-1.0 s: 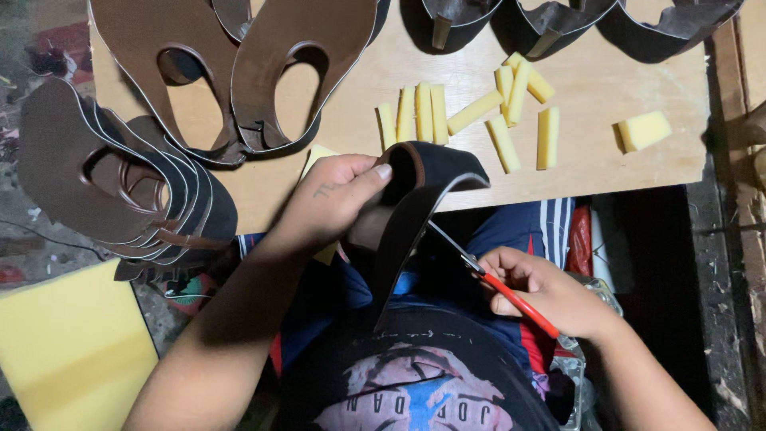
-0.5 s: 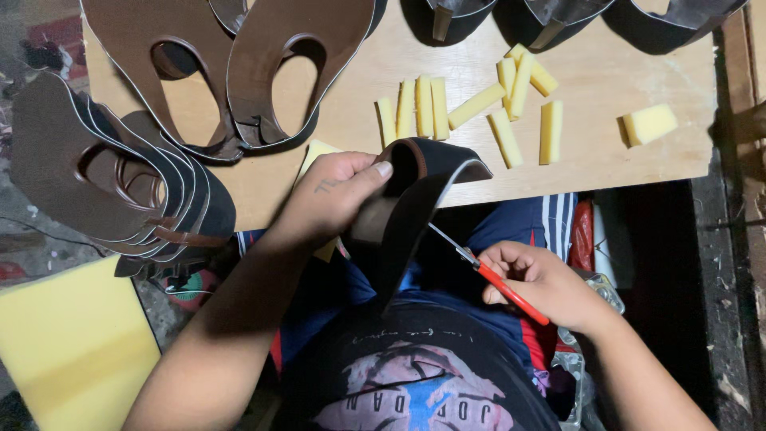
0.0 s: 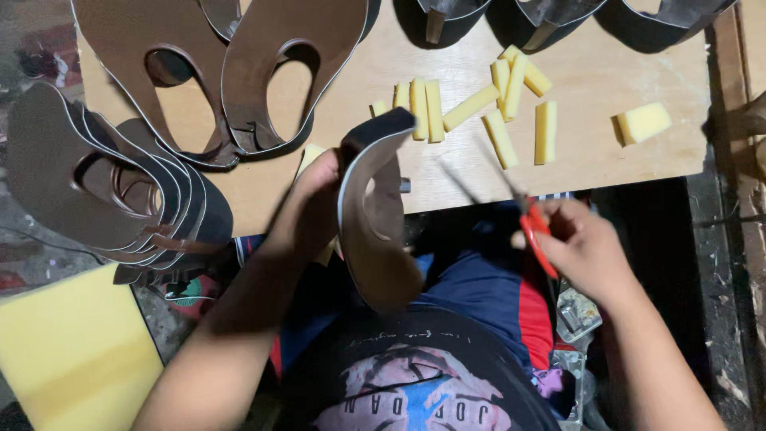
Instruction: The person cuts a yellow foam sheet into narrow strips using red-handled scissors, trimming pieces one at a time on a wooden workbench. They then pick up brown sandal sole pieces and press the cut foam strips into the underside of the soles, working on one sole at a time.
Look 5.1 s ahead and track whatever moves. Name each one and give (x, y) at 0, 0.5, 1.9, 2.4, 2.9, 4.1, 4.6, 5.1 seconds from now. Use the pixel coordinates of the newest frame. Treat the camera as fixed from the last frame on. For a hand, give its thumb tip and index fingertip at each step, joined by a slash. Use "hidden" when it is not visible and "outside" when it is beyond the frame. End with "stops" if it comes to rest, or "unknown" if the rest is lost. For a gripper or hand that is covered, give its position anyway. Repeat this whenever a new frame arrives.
red-handled scissors: (527, 213) (579, 126) stops
black shoe upper with brown lining: (376, 210) (410, 296) (412, 315) (409, 317) (433, 286) (488, 206) (532, 116) (518, 91)
left hand: (357, 173)/(376, 177) (394, 217)/(383, 203) (409, 239)/(410, 233) (410, 242)/(413, 228) (412, 237)/(420, 223) (442, 158)/(429, 132) (416, 165)/(413, 151) (402, 150)/(397, 123)
right hand: (526, 235)/(530, 219) (567, 152)/(587, 137) (439, 239)/(443, 235) (427, 247)/(439, 244) (438, 244)/(444, 216) (463, 170)/(469, 162) (446, 159)/(463, 136) (456, 143)/(470, 140)

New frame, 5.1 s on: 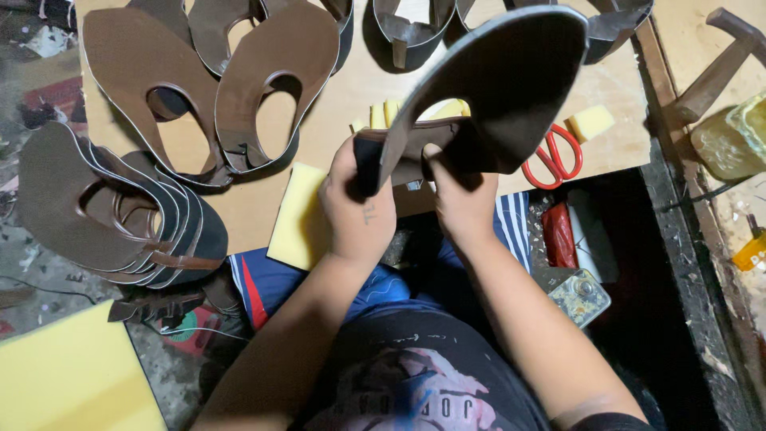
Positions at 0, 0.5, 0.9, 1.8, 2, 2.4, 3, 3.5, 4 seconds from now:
black shoe upper with brown lining: (473, 102) (401, 158) (476, 124) (479, 313) (469, 282) (417, 174) (314, 222) (377, 323) (393, 319)
left hand: (378, 158)/(372, 134) (399, 192)/(397, 173) (408, 240)/(407, 161) (420, 366)/(426, 369) (413, 311)/(428, 327) (422, 278)/(417, 269) (386, 234)/(382, 205) (394, 249)/(381, 231) (361, 248)/(393, 225)
right hand: (427, 152)/(440, 148) (421, 164)/(437, 146) (450, 157)/(438, 150) (490, 417)/(477, 403) (478, 356)/(465, 345) (445, 285)/(438, 262) (433, 277)/(416, 264) (419, 251)/(436, 255) (409, 251)/(412, 246)

